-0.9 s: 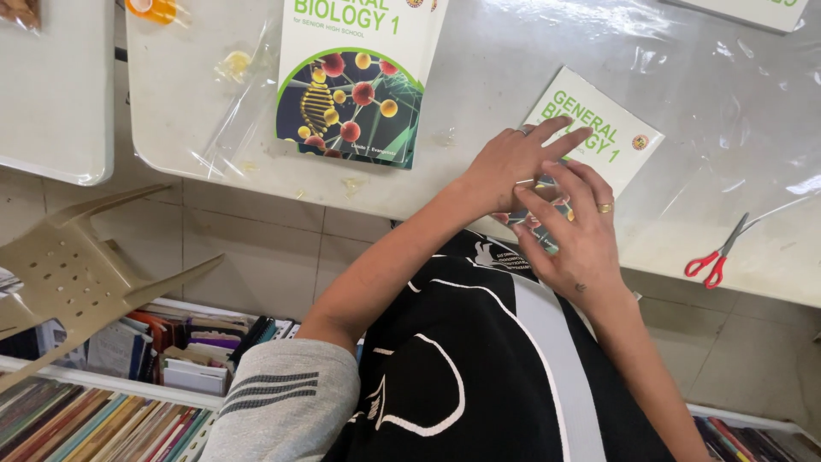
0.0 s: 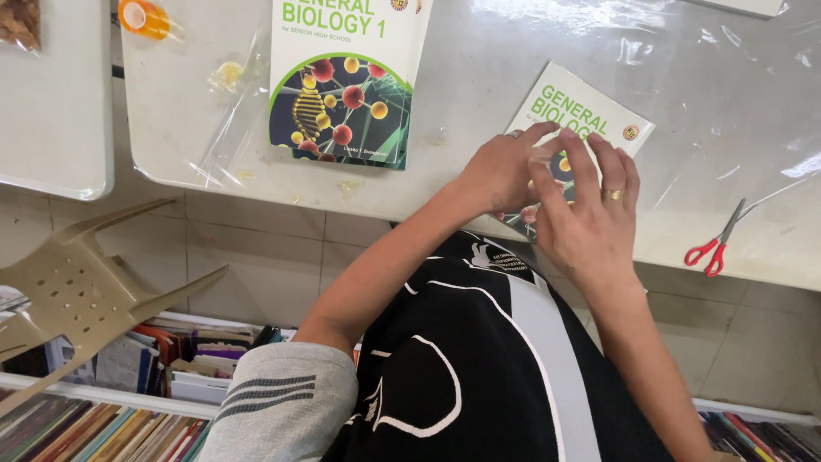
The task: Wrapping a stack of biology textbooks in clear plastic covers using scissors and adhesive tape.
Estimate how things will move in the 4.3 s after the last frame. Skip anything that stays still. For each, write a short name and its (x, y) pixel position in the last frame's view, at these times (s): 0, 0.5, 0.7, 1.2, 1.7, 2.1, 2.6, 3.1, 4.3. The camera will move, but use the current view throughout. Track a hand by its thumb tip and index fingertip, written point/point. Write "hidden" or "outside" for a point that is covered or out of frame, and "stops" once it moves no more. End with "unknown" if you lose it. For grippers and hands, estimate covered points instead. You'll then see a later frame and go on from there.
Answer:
small strip of clear adhesive tape: (531, 182) (530, 188) (530, 190) (529, 196) (539, 171) (562, 170) (580, 162) (580, 168) (597, 167)
left hand: (547, 189)/(571, 138) (547, 188)/(570, 135) (544, 179)/(571, 136) (556, 180)/(595, 131) (560, 178)/(611, 116) (556, 176)/(614, 105) (557, 201)/(611, 125) (594, 164)/(623, 128) (535, 173)/(592, 169)
right hand: (538, 197)/(537, 160) (537, 203)/(528, 167) (533, 209)/(526, 187) (601, 211)/(533, 217) (621, 172)/(550, 169) (634, 170)/(577, 158) (671, 178)/(600, 166) (682, 174)/(611, 159) (702, 182)/(638, 150)

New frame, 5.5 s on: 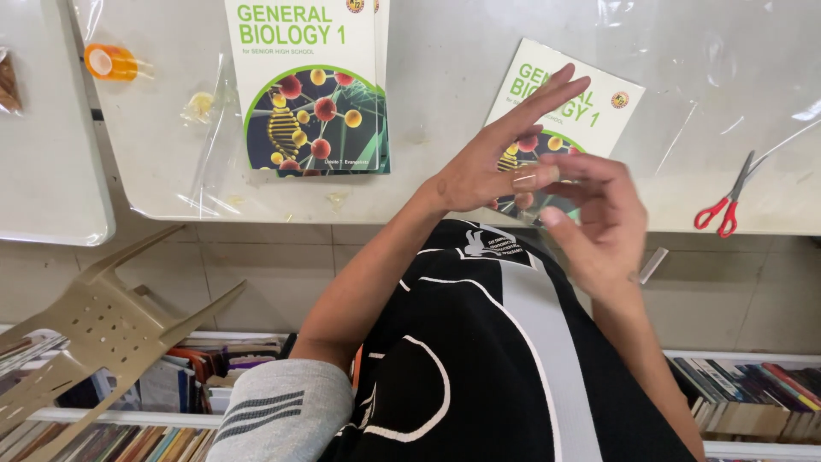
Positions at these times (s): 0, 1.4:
small strip of clear adhesive tape: (526, 178) (495, 159)
left hand: (549, 181)/(570, 87) (565, 171)/(601, 111)
right hand: (546, 206)/(569, 159) (516, 188)/(485, 172)

